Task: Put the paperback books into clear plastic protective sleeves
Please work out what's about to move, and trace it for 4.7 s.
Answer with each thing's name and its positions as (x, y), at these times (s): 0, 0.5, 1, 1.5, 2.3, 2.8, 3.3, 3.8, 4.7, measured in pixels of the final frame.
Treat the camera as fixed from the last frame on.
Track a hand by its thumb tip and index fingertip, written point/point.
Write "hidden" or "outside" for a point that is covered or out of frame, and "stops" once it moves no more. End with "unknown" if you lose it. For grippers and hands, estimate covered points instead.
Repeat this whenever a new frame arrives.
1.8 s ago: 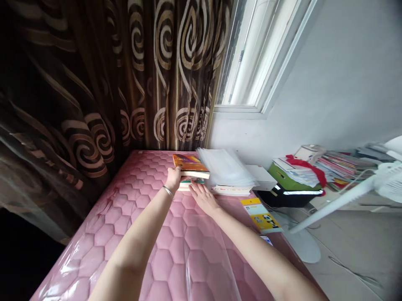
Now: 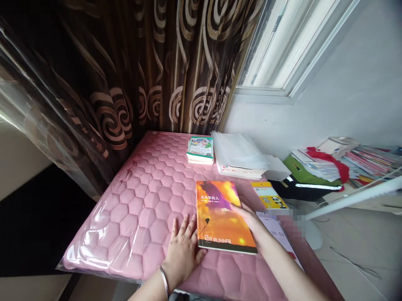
orange paperback book (The Kite Runner): (222, 215) (216, 217) (214, 217) (214, 217) (211, 204) (211, 208) (210, 208) (209, 216) (208, 208)
left hand: (206, 250)/(204, 224) (192, 251)/(187, 220) (188, 249)/(193, 223) (181, 242)/(194, 224) (187, 228)/(194, 210) (188, 231)/(193, 211) (189, 232)/(194, 210) (187, 228)/(193, 215) (203, 235)/(197, 211)
right hand: (230, 204)/(226, 196) (221, 207)/(220, 198) (220, 207)/(218, 203) (221, 208)/(222, 200) (217, 196)/(218, 189) (218, 201)/(217, 197) (217, 202)/(216, 198) (222, 208)/(223, 207) (217, 200)/(214, 195)

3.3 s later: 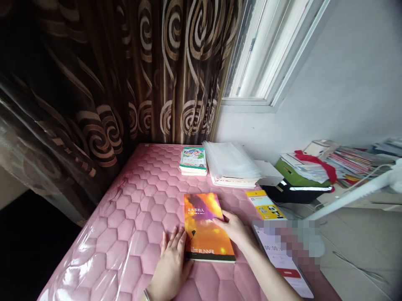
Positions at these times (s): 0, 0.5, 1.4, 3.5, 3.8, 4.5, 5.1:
orange paperback book (The Kite Runner): (207, 225) (205, 236) (204, 226) (190, 237) stops
clear plastic book sleeve: hidden hidden hidden (189, 219) (186, 216) (182, 196) (182, 192)
left hand: (185, 257)/(189, 230) (182, 252)/(189, 236) (201, 260)/(193, 230) (160, 198)/(156, 201) (168, 194)/(164, 196) (161, 195)/(165, 193) (167, 205)/(165, 191)
right hand: (213, 218)/(212, 213) (219, 225)/(220, 223) (213, 216)/(209, 211) (207, 203)/(209, 202) (207, 206)/(199, 202) (173, 232)/(174, 209) (172, 226)/(174, 206)

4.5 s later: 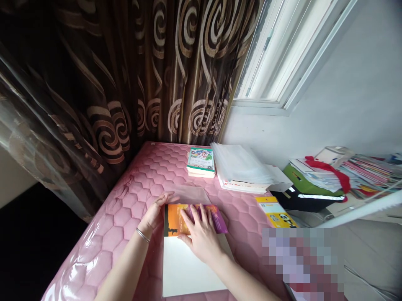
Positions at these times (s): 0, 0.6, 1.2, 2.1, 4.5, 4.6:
left hand: (169, 195)/(173, 193) (175, 207)/(173, 191) (175, 207)/(174, 194) (177, 207)/(174, 196) (174, 209)/(171, 201) (174, 208)/(171, 202)
right hand: (181, 234)/(181, 211) (179, 228)/(181, 207) (180, 228)/(182, 208) (214, 202)/(213, 203) unknown

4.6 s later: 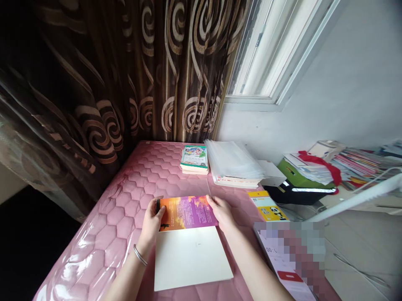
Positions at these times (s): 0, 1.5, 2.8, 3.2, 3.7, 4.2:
orange paperback book (The Kite Runner): (190, 236) (190, 235) (189, 232) (193, 225) stops
clear plastic book sleeve: (186, 196) (185, 197) (186, 195) (192, 189) stops
left hand: (166, 206)/(163, 200) (164, 202)/(163, 207) (162, 205)/(163, 214) (170, 197)/(171, 203) (168, 198)/(168, 205) (169, 199)/(167, 207)
right hand: (205, 195)/(209, 207) (208, 198)/(206, 208) (209, 203)/(207, 209) (215, 199)/(212, 204) (214, 197)/(212, 204) (214, 201)/(213, 210)

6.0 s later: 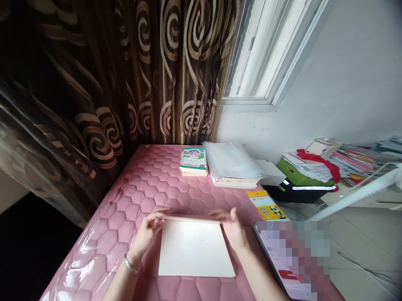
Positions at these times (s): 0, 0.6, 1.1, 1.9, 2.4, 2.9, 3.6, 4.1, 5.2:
orange paperback book (The Kite Runner): (195, 242) (193, 245) (194, 251) (187, 229) (191, 229) (201, 207) (191, 233) stops
clear plastic book sleeve: (193, 217) (194, 245) (196, 252) (187, 232) (192, 231) (201, 214) (190, 234) (190, 236) (190, 194)
left hand: (166, 220)/(169, 219) (170, 232)/(179, 229) (189, 234)/(182, 223) (175, 224)/(171, 229) (177, 224)/(176, 228) (171, 216)/(174, 216) (172, 242)/(173, 227) (168, 245)/(173, 245) (174, 190)/(170, 194)

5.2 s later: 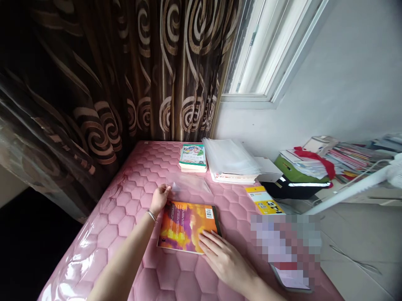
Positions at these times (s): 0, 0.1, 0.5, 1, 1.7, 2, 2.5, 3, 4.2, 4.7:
clear plastic book sleeve: (190, 189) (190, 190) (187, 193) (187, 192) (187, 192) (187, 192) (187, 192) hidden (181, 189) (182, 189)
left hand: (173, 185)/(170, 190) (171, 186)/(168, 191) (163, 192)/(158, 190) (171, 260)/(175, 242) (169, 254)/(178, 248) (170, 232)/(173, 230) (167, 201)/(167, 208) unknown
right hand: (205, 256)/(195, 244) (210, 253)/(198, 245) (210, 250)/(200, 250) (208, 247)/(206, 251) (210, 251)/(206, 248) (213, 235)/(207, 236) (186, 213)/(176, 199) (183, 221)/(176, 208) stops

